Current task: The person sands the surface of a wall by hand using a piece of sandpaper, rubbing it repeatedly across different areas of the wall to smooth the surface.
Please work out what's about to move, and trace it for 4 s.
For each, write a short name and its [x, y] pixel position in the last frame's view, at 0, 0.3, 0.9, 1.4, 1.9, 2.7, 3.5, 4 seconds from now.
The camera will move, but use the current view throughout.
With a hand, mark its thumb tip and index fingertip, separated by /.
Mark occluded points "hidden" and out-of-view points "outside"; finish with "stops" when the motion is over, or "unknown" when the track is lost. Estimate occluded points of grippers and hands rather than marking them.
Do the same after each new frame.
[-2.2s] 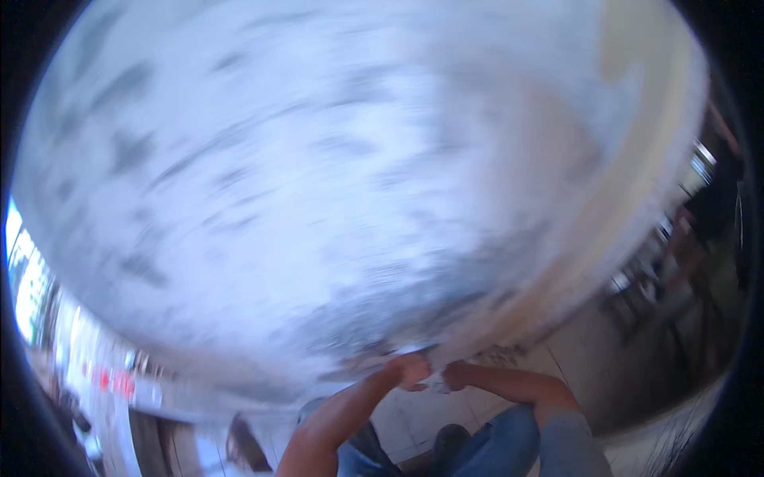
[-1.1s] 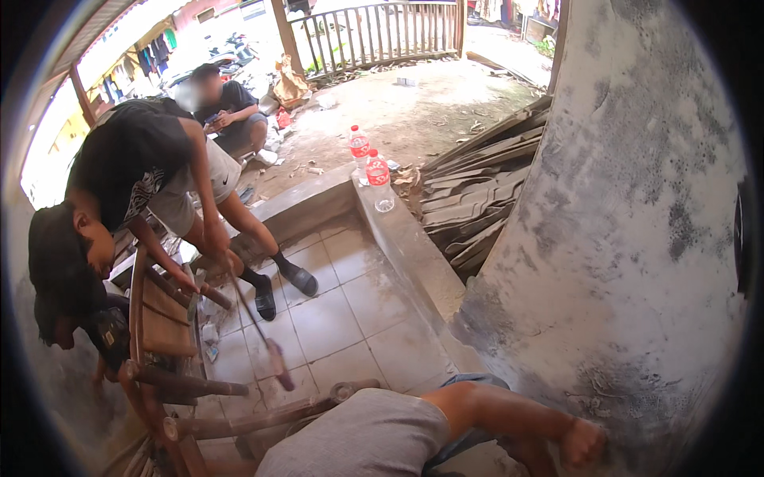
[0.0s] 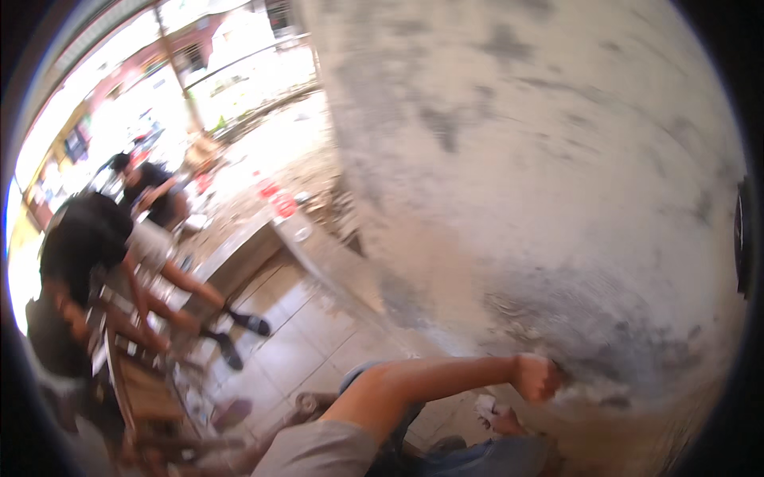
small piece of sandpaper: [486, 408] [496, 407] [538, 399] [528, 400] [518, 399] [525, 399] [534, 386] [527, 389]
left hand: [542, 394]/[540, 388] [519, 394]/[519, 389] [520, 400]/[532, 388] [515, 403]/[540, 392] [503, 404]/[525, 391] [509, 404]/[524, 391] [505, 393]/[518, 384] [515, 387]/[515, 384]
right hand: [480, 410]/[479, 413] [484, 402]/[480, 404] [528, 396]/[527, 406] [514, 397]/[517, 403] [506, 396]/[509, 407] [512, 397]/[515, 406] [515, 399]/[515, 408] [518, 396]/[517, 394]

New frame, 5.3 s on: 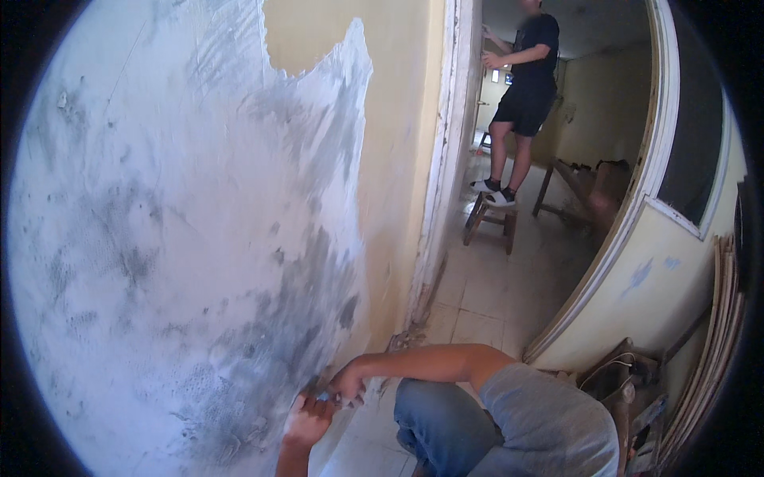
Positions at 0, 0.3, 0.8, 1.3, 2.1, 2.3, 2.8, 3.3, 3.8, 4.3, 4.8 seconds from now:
right hand: [349, 406]/[346, 408] [346, 407]/[343, 408] [341, 402]/[341, 401] [344, 395]/[343, 400] [351, 392]/[354, 396] [349, 401]/[350, 396] [357, 402]/[351, 398] [357, 408]/[350, 399] [351, 413]/[347, 404] [349, 408]/[354, 394] [355, 397]/[347, 390]

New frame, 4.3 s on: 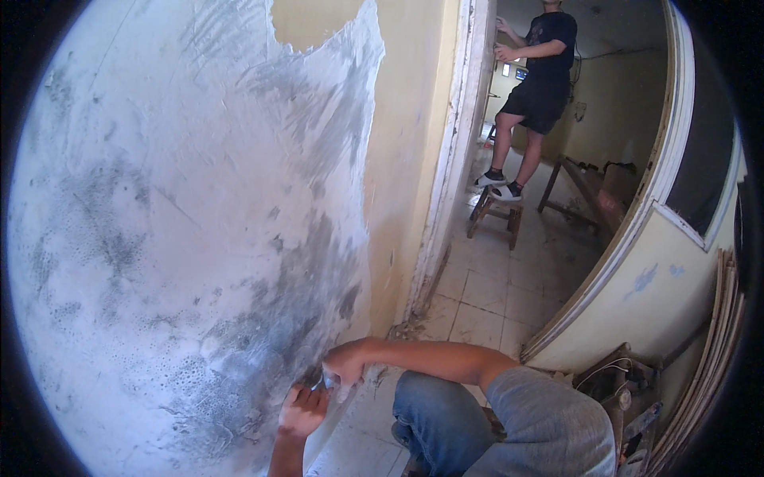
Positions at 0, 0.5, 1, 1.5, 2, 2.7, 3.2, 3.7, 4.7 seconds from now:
small piece of sandpaper: [327, 379] [330, 380] [329, 377] [332, 379] [343, 369] [342, 371] [340, 370] [345, 374] [343, 364]
left hand: [325, 396]/[320, 401] [327, 393]/[320, 402] [327, 394]/[320, 401] [325, 399]/[325, 395] [330, 398]/[330, 390] [332, 396]/[331, 392] [334, 389]/[332, 374] [337, 390]/[334, 386] [337, 390]/[335, 390]
right hand: [346, 400]/[352, 385] [352, 389]/[345, 381] [354, 389]/[345, 379] [353, 389]/[349, 380] [351, 374]/[350, 368] [356, 387]/[338, 372] [354, 386]/[330, 373] [350, 390]/[336, 376] [359, 381]/[356, 366]

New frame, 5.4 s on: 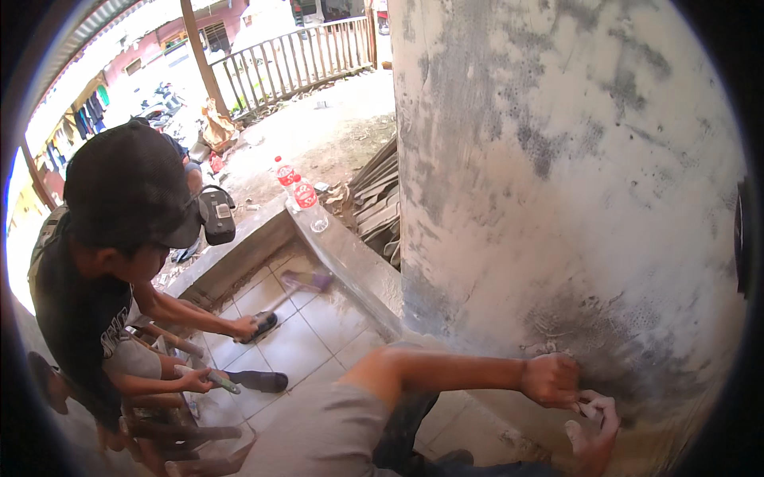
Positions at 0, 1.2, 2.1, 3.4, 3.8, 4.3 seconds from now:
small piece of sandpaper: [587, 410] [587, 333] [579, 356] [576, 372] [631, 355] [647, 360]
left hand: [572, 406]/[565, 396] [531, 328]/[525, 268] [530, 318]/[529, 267] [532, 315]/[530, 276] unknown
right hand: [570, 420]/[580, 409] [593, 338]/[582, 307] [581, 358]/[576, 327] [572, 380]/[563, 358] [619, 365]/[618, 343] [636, 361]/[647, 340]

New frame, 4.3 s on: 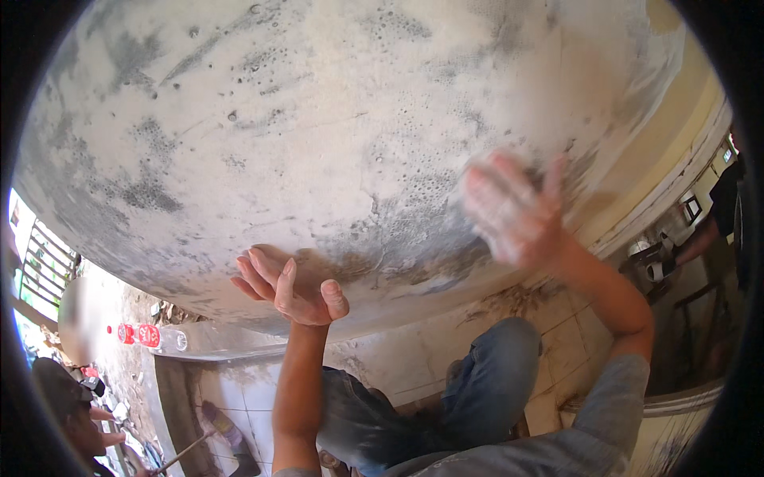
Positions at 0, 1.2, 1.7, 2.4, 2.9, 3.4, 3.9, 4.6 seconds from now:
small piece of sandpaper: [483, 197] [327, 261] [293, 259] hidden hidden hidden hidden hidden
left hand: [324, 277]/[287, 259] [178, 287]/[154, 291] [178, 289]/[160, 290] [159, 305]/[152, 300] [145, 321]/[148, 305] [146, 316]/[155, 296] [138, 326]/[160, 294] [216, 265]/[161, 283]
right hand: [474, 207]/[461, 185] [341, 267]/[311, 252] [305, 269]/[270, 256] [316, 302]/[285, 306] [251, 297]/[226, 284] [244, 297]/[220, 283] [231, 311]/[200, 302] [348, 319]/[334, 313]

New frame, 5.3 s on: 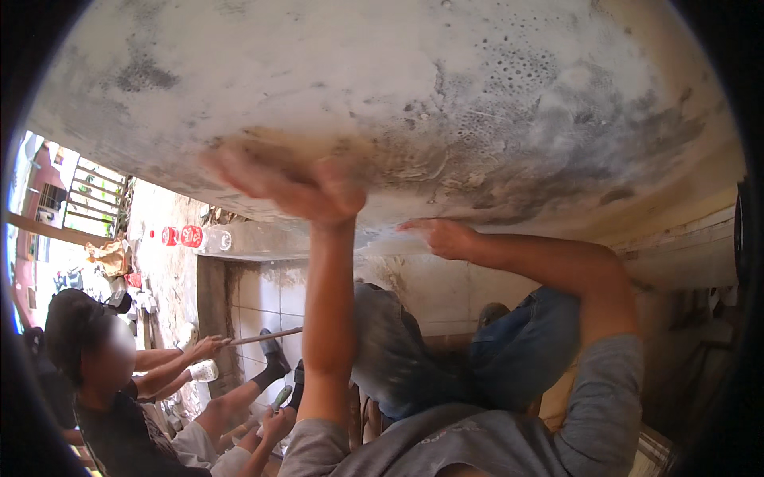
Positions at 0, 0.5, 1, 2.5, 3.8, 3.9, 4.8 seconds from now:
left hand: [302, 154]/[210, 148] [460, 180]/[387, 121] [458, 173]/[405, 118] [481, 183]/[484, 175] [469, 179]/[468, 169] [476, 183]/[474, 173] [474, 177]/[470, 171]
right hand: [432, 248]/[414, 229] [456, 228]/[429, 233] [466, 266]/[470, 266] [505, 260]/[502, 256] [491, 242]/[490, 235] stops

